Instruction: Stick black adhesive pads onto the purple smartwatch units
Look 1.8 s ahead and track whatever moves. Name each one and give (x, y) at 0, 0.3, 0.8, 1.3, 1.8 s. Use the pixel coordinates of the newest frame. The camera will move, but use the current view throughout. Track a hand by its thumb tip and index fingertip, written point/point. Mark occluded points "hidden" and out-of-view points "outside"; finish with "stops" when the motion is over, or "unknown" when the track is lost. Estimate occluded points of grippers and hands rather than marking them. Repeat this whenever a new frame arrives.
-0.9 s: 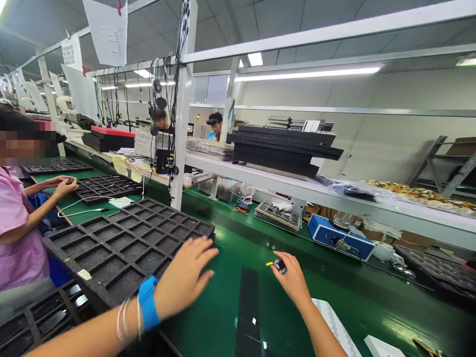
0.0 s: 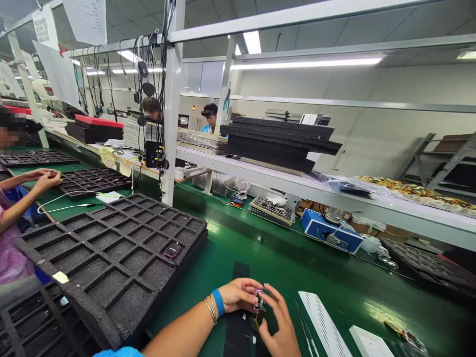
purple smartwatch unit: (259, 297) (258, 293) (259, 292) stops
left hand: (258, 303)/(262, 289) (259, 302)/(255, 280) stops
right hand: (264, 312)/(258, 295) (262, 303)/(260, 300) (262, 302)/(260, 306) (296, 303)/(295, 301) (344, 353)/(342, 348)

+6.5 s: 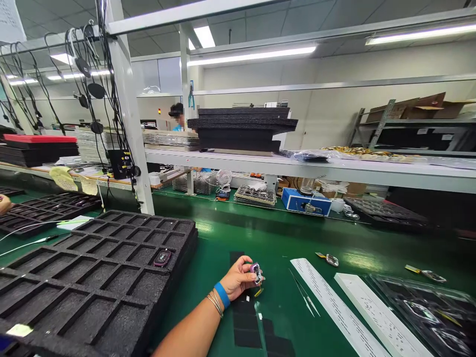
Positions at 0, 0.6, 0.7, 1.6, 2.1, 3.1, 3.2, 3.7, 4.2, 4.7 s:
purple smartwatch unit: (256, 272) (260, 277) (262, 278) (265, 280) (257, 268) (261, 298) (261, 299) (260, 301) (261, 305) (258, 288)
small black adhesive pad: hidden hidden hidden hidden hidden hidden hidden hidden (275, 322) (265, 285)
left hand: (257, 277)/(251, 264) (262, 284)/(255, 267) (262, 283)/(255, 266) (269, 285)/(260, 268) (258, 271)/(252, 260) (267, 293)/(265, 289) (267, 295)/(266, 291) (266, 297)/(267, 292) (266, 300)/(266, 294) (266, 282)/(260, 279)

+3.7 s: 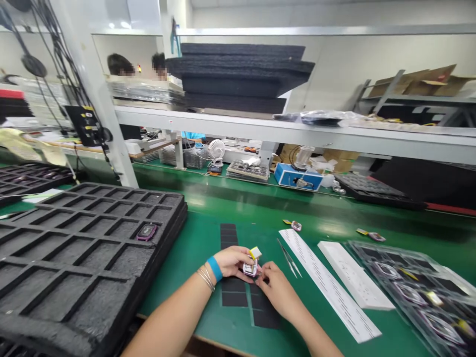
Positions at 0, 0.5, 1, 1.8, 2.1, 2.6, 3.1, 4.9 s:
purple smartwatch unit: (250, 268) (250, 272) (249, 257) (249, 259) (248, 259) (254, 257) (249, 252) (132, 253)
small black adhesive pad: hidden (263, 287) (255, 254) hidden hidden hidden hidden hidden
left hand: (256, 265)/(257, 260) (256, 267)/(256, 261) (256, 251)/(250, 248) (259, 254)/(253, 252) (257, 253)/(251, 251) (259, 258)/(257, 252) (250, 248)/(255, 244) (142, 258)/(135, 244)
right hand: (259, 279)/(258, 285) (271, 283)/(268, 284) (256, 253)/(261, 254) (254, 259)/(260, 256) (253, 260)/(258, 258) (258, 249)/(258, 249) (254, 257)/(248, 255) (267, 241)/(266, 235)

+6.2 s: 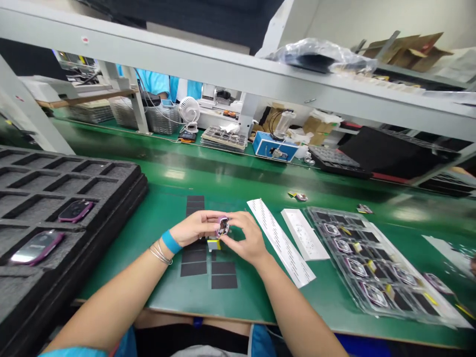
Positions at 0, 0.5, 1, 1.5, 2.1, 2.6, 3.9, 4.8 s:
left hand: (223, 227)/(230, 216) (216, 234)/(219, 215) (218, 233)/(221, 216) (218, 234)/(220, 217) (217, 237)/(219, 218) (217, 229)/(216, 214) (218, 233)/(221, 219) (218, 233)/(219, 216)
right hand: (222, 234)/(224, 223) (224, 231)/(221, 229) (302, 208)/(298, 209) (229, 224)/(227, 225) (221, 233)/(219, 233) (274, 211)/(270, 212) (306, 209)/(302, 207) (226, 227)/(225, 229)

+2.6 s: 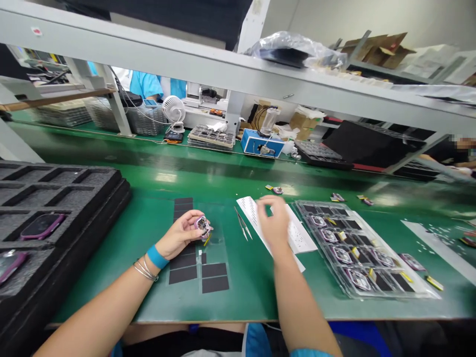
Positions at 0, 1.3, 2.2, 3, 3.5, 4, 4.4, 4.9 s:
purple smartwatch unit: (203, 225) (205, 232) (204, 228) (200, 221) (208, 237) (199, 234) stops
small black adhesive pad: (204, 258) (204, 258) (204, 258) (204, 258) (204, 258) (204, 258) (207, 249) (211, 237)
left hand: (203, 232)/(203, 216) (205, 236)/(208, 221) (205, 236)/(206, 218) (200, 225)/(200, 213) (211, 234)/(212, 227) (204, 227)/(204, 224) stops
right hand: (261, 209)/(258, 210) (292, 204)/(288, 202) (213, 229)/(212, 231) (216, 223)/(216, 216) (214, 226)/(209, 220) (210, 250)/(206, 251) (206, 255)/(203, 255) (205, 250)/(205, 254)

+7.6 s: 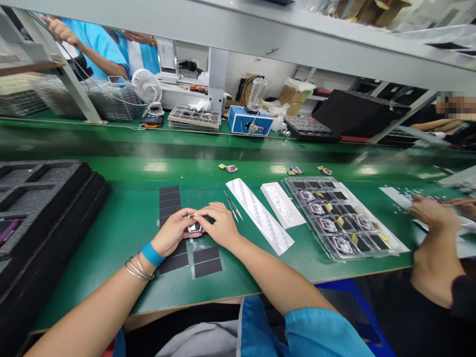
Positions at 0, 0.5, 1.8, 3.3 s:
purple smartwatch unit: (194, 226) (192, 215) (183, 212) hidden
purple smartwatch unit: (231, 169) (231, 169) (231, 169) (217, 167)
left hand: (200, 219)/(200, 214) (196, 216)/(199, 205) (192, 218)/(189, 197) (219, 167)/(215, 156)
right hand: (196, 215)/(194, 217) (196, 220)/(195, 209) (213, 201)/(213, 193) (235, 192)/(228, 185)

